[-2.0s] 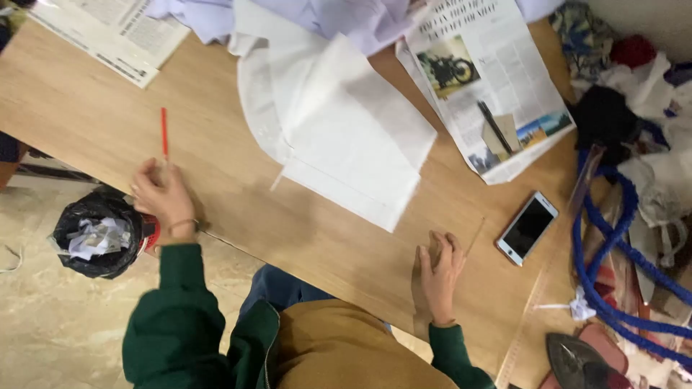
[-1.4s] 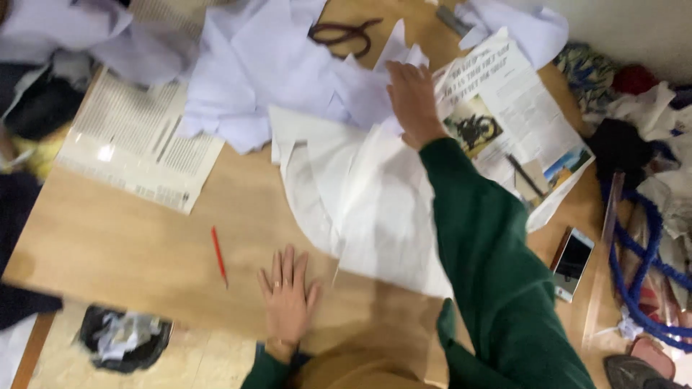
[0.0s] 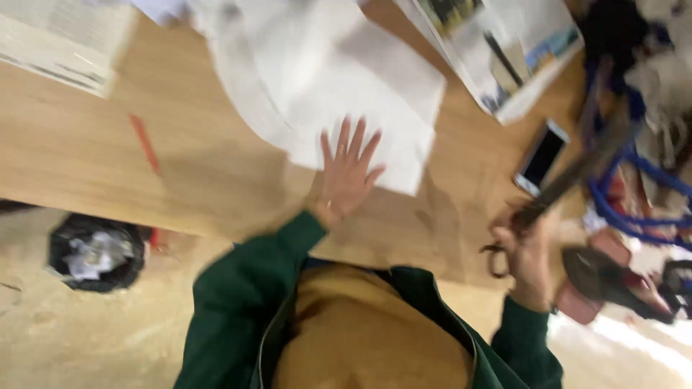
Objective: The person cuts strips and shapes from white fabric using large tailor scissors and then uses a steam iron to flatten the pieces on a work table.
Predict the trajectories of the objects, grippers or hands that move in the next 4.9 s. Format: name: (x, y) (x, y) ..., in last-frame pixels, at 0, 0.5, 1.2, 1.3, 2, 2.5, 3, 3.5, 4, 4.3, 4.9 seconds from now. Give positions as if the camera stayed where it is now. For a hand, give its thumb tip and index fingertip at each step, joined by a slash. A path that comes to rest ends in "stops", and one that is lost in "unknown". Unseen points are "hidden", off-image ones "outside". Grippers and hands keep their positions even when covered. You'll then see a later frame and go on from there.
large tailor scissors: (546, 197) (529, 275) (474, 246) (472, 243) (456, 234) (469, 224) (461, 220) (458, 220) (457, 220) (457, 220) (434, 210)
large white fabric piece: (330, 86) (330, 86) (330, 86) (371, 146) (375, 153) stops
left hand: (385, 165)/(380, 132) (421, 191)/(424, 158) (400, 225)/(400, 221) (401, 222)/(403, 219) (402, 222)/(402, 221) (403, 217)/(408, 219) (408, 216)/(412, 219) stops
right hand: (493, 228)/(507, 221) (537, 297)/(519, 301) (499, 248)/(457, 243) (496, 247)/(454, 239) (474, 253)/(435, 234) (490, 236)/(453, 222) (477, 234)/(445, 215) (467, 235)/(440, 218) (463, 233)/(440, 218) (460, 232)/(439, 219) (444, 220)/(429, 216)

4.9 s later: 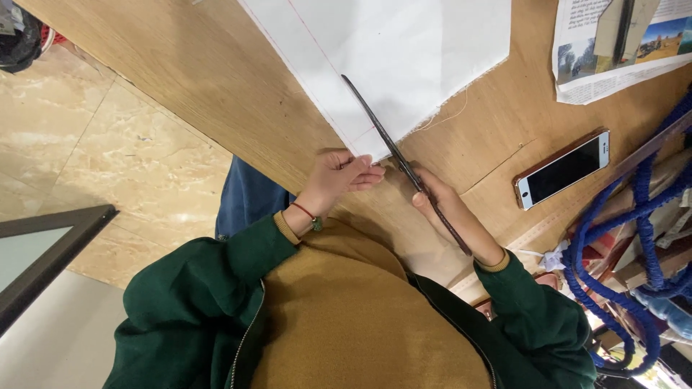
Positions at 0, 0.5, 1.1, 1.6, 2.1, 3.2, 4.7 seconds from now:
large tailor scissors: (405, 166) (394, 147) (387, 134) (367, 107) (357, 90) (346, 66) (345, 113)
large white fabric piece: (384, 54) (389, 55) (390, 48) (389, 42) (393, 34) (394, 31) outside
left hand: (370, 158)/(375, 167) (370, 160)/(375, 167) (371, 159)/(377, 165) (371, 159)/(377, 165) (370, 157)/(376, 167) (369, 155)/(377, 164) outside
right hand: (410, 186)/(396, 170) (402, 169)/(393, 164) (395, 153)/(390, 163) (375, 123)/(376, 143) (360, 106)/(370, 130) (353, 79)/(364, 116) (305, 127)/(318, 154)

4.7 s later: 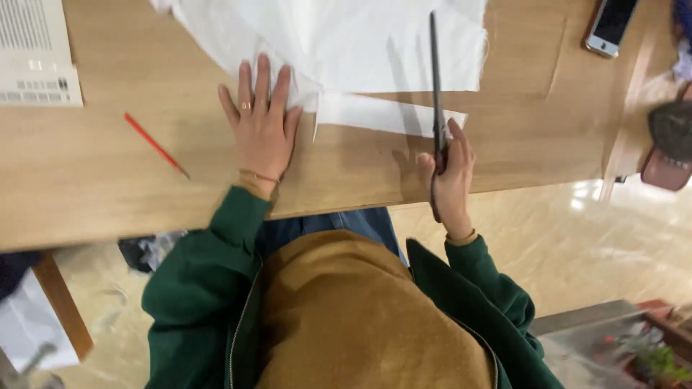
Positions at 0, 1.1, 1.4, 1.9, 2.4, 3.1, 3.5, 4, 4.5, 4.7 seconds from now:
large tailor scissors: (438, 124) (376, 231) (363, 211) (358, 204) (357, 197) (353, 196) (365, 205) (470, 229) (478, 197) (477, 188)
long white fabric strip: (391, 115) (391, 115) (391, 115) (391, 115) (391, 115) (391, 115) (391, 115) (391, 115) (409, 119) (408, 118)
left hand: (299, 103)/(287, 67) (328, 144)/(334, 121) (328, 144)/(341, 124) (328, 144)/(341, 124) (326, 142)/(340, 122) (326, 144)/(340, 122) (323, 130)/(330, 106) (415, 163)/(427, 129) (430, 161)/(435, 116) (431, 160)/(433, 117)
right hand: (426, 152)/(439, 160) (401, 245)/(362, 233) (378, 227)/(345, 229) (366, 220)/(339, 217) (363, 214)/(339, 211) (355, 207)/(339, 222) (373, 219)/(355, 234) (498, 244)/(447, 236) (493, 211)/(456, 210) (487, 203)/(458, 201)

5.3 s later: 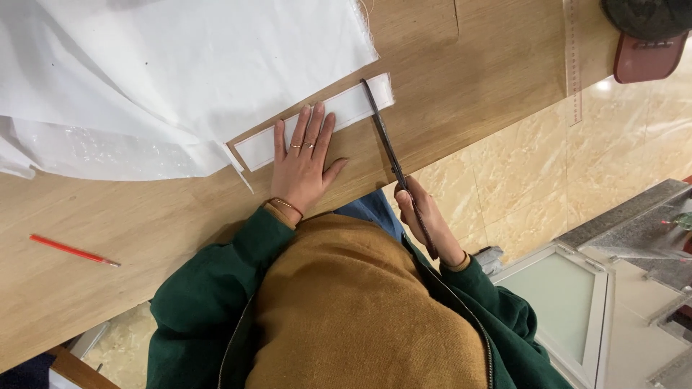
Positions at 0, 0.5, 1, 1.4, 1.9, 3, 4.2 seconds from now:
large tailor scissors: (397, 171) (429, 162) (429, 162) (434, 161) (438, 205) (403, 180) (403, 179)
large white fabric piece: (162, 81) (162, 81) (51, 72) (103, 75) stops
long white fabric strip: (308, 124) (303, 127) (303, 127) (326, 77) (343, 76) (348, 83) (346, 83)
small white fabric square: (381, 92) (437, 75) (448, 74) stops
left hand: (349, 158)/(335, 114) (334, 138)/(334, 99) (217, 43)/outside (354, 140)/(321, 99) (347, 90)/(332, 39) (362, 97)/(333, 35) (360, 96)/(332, 36)
right hand: (400, 188)/(392, 199) (436, 176)/(415, 184) (437, 184)/(414, 189) (442, 181)/(419, 184) (459, 229)/(422, 225) (415, 204)/(390, 198) (409, 202)/(397, 205)

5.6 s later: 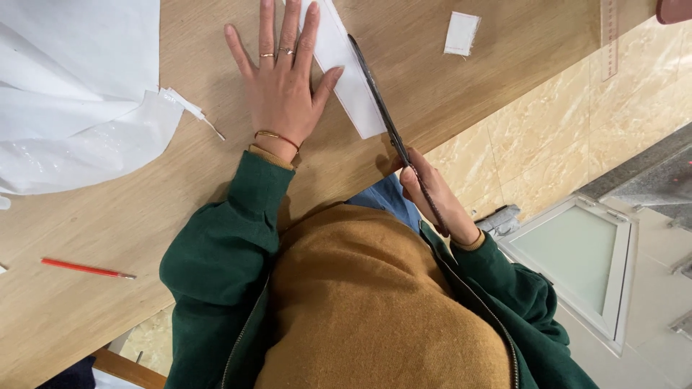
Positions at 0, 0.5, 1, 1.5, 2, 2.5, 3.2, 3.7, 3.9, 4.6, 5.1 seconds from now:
large tailor scissors: (396, 138) (393, 135) (386, 119) (384, 117) (378, 103) (377, 100) (373, 99) (369, 93) (370, 93) (369, 87) (395, 90)
left hand: (346, 64)/(316, 5) (343, 62)/(314, 5) (343, 60)/(310, 2) (342, 58)/(308, 1) (341, 57)/outside (346, 47)/outside (322, 10)/outside (325, 11)/outside (324, 11)/outside (324, 13)/outside (325, 7)/outside
right hand: (404, 171)/(394, 170) (398, 166)/(391, 170) (388, 149)/(384, 157) (387, 146)/(388, 158) (377, 128)/(372, 127) (374, 125)/(375, 135) (360, 124)/(377, 134) (357, 115)/(368, 130) (355, 115)/(371, 129) (352, 110)/(372, 125) (387, 112)/(379, 123)

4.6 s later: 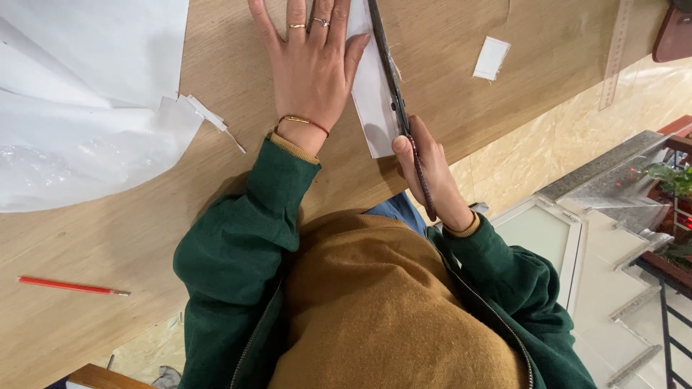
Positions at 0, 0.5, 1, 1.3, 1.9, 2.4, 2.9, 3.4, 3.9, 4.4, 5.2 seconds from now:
large tailor scissors: (399, 106) (427, 113) (451, 164) (450, 95) outside outside outside stops
long white fabric strip: (370, 78) (372, 73) (372, 75) (359, 57) (357, 67) (323, 65) (323, 65) (323, 65) (323, 77) stops
clear plastic ruler: (616, 53) (616, 53) (616, 53) (616, 53) (616, 53) (616, 53) (498, 81) (410, 103) (395, 133) (398, 135) (408, 161)
left hand: (369, 30)/outside (372, 25)/outside (382, 138)/(358, 81) (351, 131)/(380, 113) (370, 166)/(348, 125) (349, 160)/(315, 122) (342, 174)/(303, 151) (310, 175)/(283, 161) (296, 150)/(270, 131) (300, 158)/(281, 150) (287, 153)/(278, 144)
right hand: (398, 139)/(407, 150) (437, 147)/(417, 149) (451, 196)/(452, 188) (454, 143)/(486, 103) (437, 57)/outside (503, 24)/outside outside (455, 189)/(450, 189) (431, 222)/(439, 195) (438, 218)/(445, 193) (433, 220)/(437, 196)

